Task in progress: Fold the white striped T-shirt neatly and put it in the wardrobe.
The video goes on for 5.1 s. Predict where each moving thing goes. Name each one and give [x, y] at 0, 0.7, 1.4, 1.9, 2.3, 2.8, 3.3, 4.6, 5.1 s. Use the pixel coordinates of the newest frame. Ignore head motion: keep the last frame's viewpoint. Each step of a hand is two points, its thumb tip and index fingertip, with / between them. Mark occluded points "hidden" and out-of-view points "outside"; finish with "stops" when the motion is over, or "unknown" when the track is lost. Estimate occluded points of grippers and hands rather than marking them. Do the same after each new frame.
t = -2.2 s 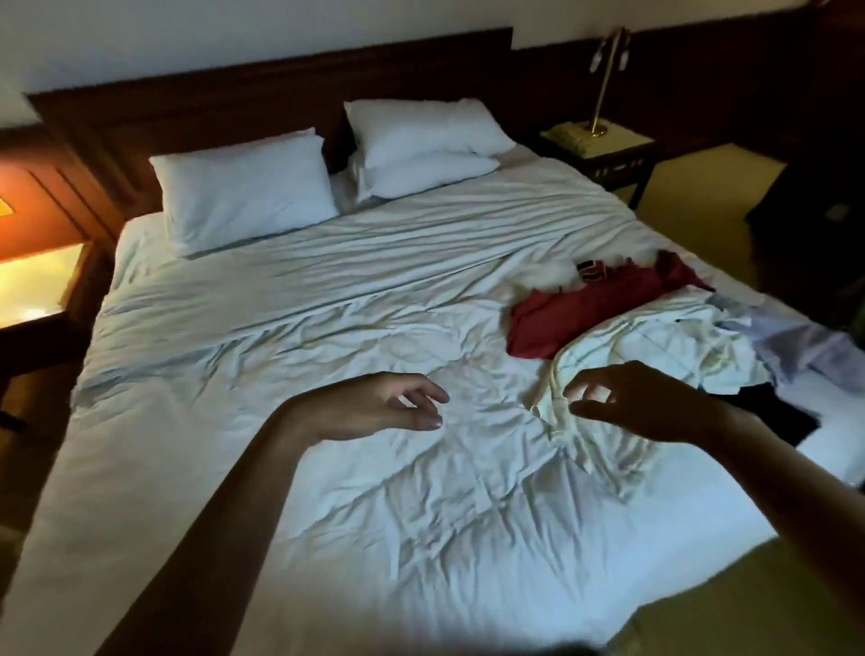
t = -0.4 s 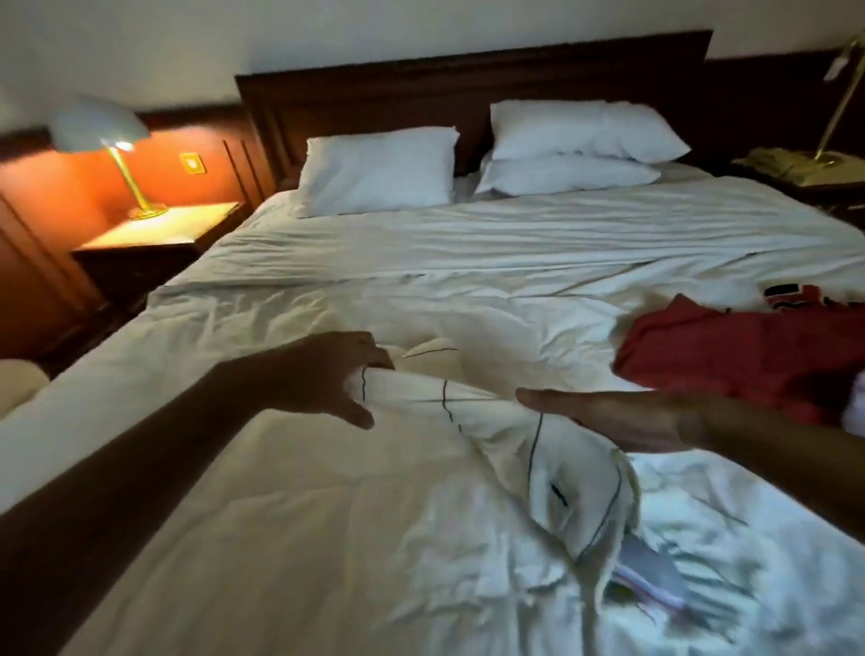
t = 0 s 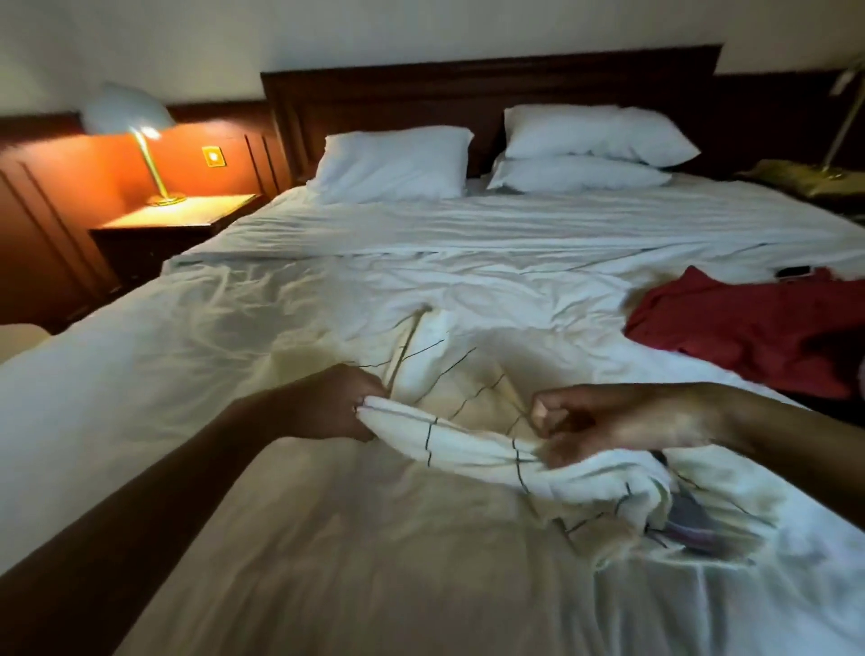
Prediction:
white striped T-shirt: [514, 457] [507, 337] hidden hidden hidden hidden hidden [486, 401] outside
left hand: [377, 441]/[374, 426] [198, 122]/[228, 120] [228, 505]/[259, 450] outside/[344, 486] [312, 421]/[360, 261] unknown
right hand: [543, 461]/[525, 434] [835, 194]/[803, 168] outside outside unknown

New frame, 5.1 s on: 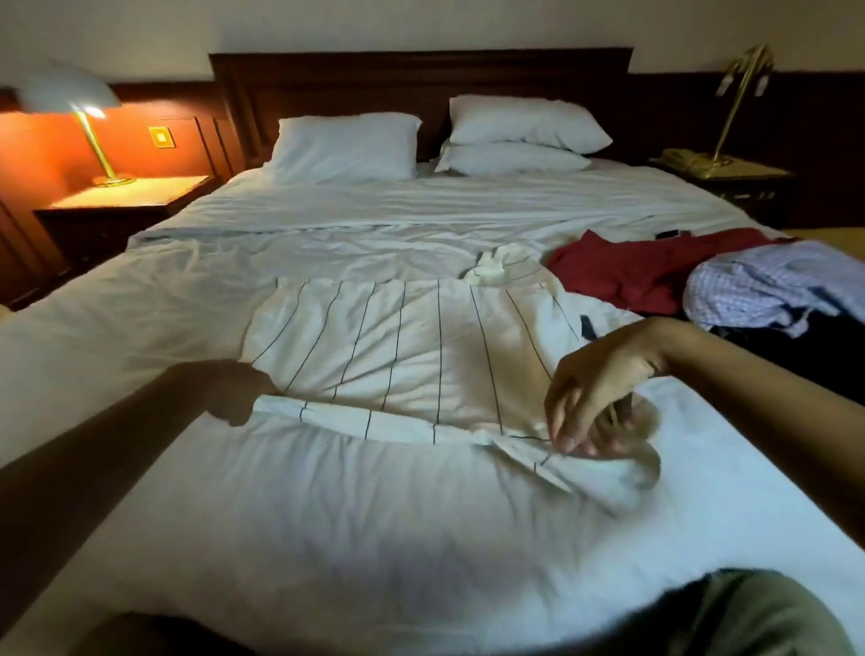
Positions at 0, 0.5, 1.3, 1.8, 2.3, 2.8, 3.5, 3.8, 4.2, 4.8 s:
white striped T-shirt: [439, 363] [436, 378] [439, 377] [437, 377] [437, 372] [436, 367] [440, 374] [446, 390] [456, 395] [451, 396]
right hand: [565, 448]/[566, 444] [548, 431]/[551, 408] [627, 459]/[610, 430] [492, 503]/[519, 484] [476, 416]/[468, 414] [429, 418]/[435, 386] [419, 391]/[428, 361] [415, 361]/[421, 333] [420, 314]/[428, 293] [421, 310]/[430, 291]

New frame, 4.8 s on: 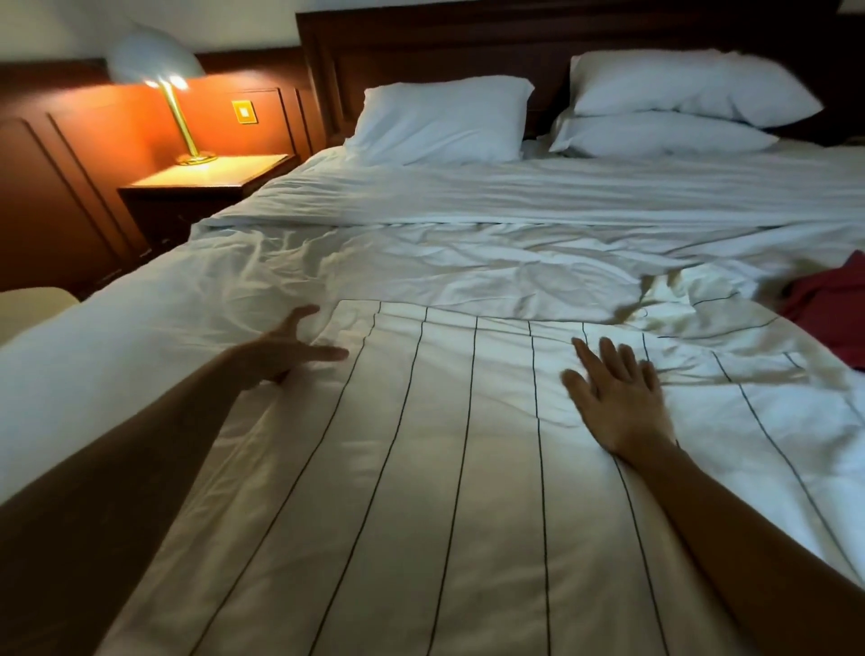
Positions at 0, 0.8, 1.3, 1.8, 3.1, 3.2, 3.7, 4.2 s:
white striped T-shirt: [568, 467] [560, 462] [556, 448] [579, 498] [591, 494] [554, 464] stops
left hand: [347, 358]/[319, 310] [186, 631]/[220, 525] outside/[164, 573] [679, 614]/[627, 518] [624, 455]/[591, 399] [606, 428]/[573, 377] [548, 347]/[526, 310] [533, 346]/[523, 305]
right hand: [570, 375]/[581, 341] outside/[604, 544] outside/[672, 630] outside outside [792, 409]/[790, 428] [619, 313]/[626, 287] [629, 336]/[627, 309]

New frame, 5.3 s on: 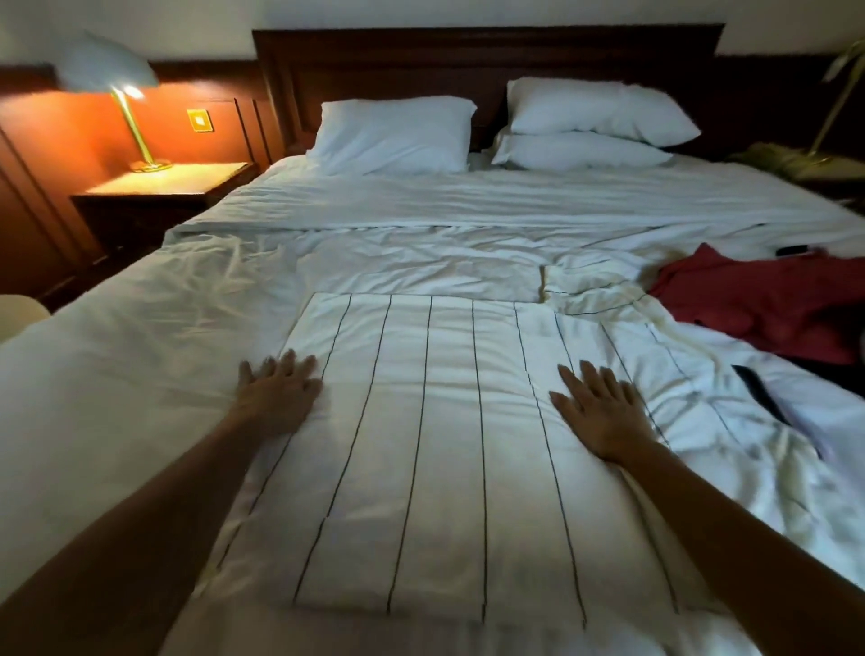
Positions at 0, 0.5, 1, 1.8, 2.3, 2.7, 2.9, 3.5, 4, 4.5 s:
white striped T-shirt: [500, 426] [500, 426] [500, 426] [499, 399] [490, 386] [503, 385] stops
left hand: [310, 382]/[312, 364] [348, 491]/[343, 442] [532, 654]/[542, 548] [269, 431]/[289, 418] [261, 388]/[269, 393] [394, 403]/[391, 369] [411, 419]/[393, 373] [374, 436]/[376, 393] [447, 400]/[436, 370] [634, 388]/[621, 384]
right hand: [553, 394]/[565, 367] [647, 501]/[646, 446] outside/[618, 545] [755, 404]/[754, 417] [680, 350]/[684, 343] [604, 406]/[598, 354] [623, 427]/[604, 383] [560, 437]/[563, 391] [674, 409]/[669, 392] [698, 386]/[716, 396]

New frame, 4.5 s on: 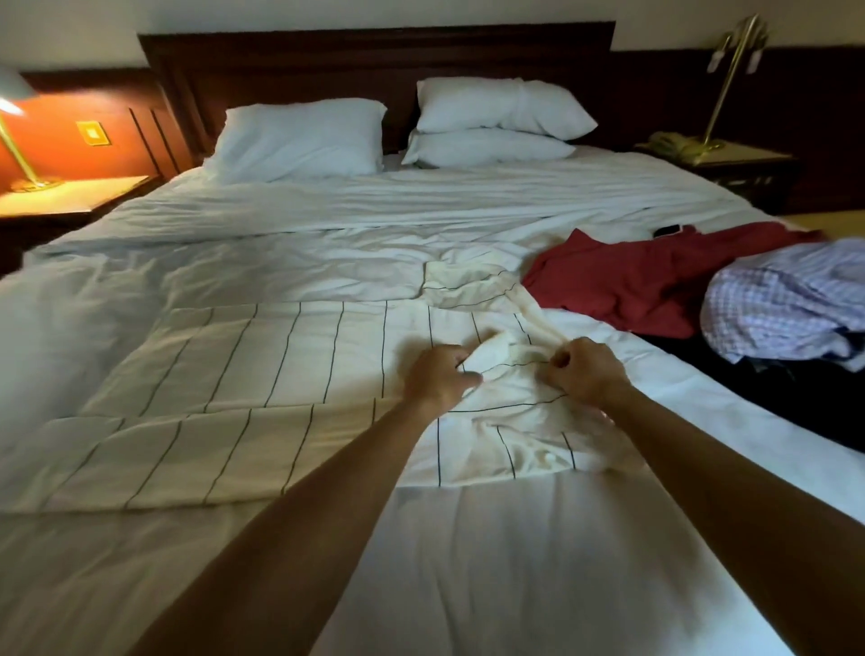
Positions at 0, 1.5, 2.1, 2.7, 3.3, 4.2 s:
left hand: [482, 379]/[471, 376] [462, 365]/[443, 354] [444, 323]/[445, 325] [430, 379]/[447, 362] [452, 407]/[459, 377] [446, 437]/[443, 396]
right hand: [541, 370]/[555, 379] [527, 373]/[538, 371] [532, 342]/[542, 350] [580, 363]/[566, 355] [560, 378]/[543, 355] [569, 427]/[552, 403]

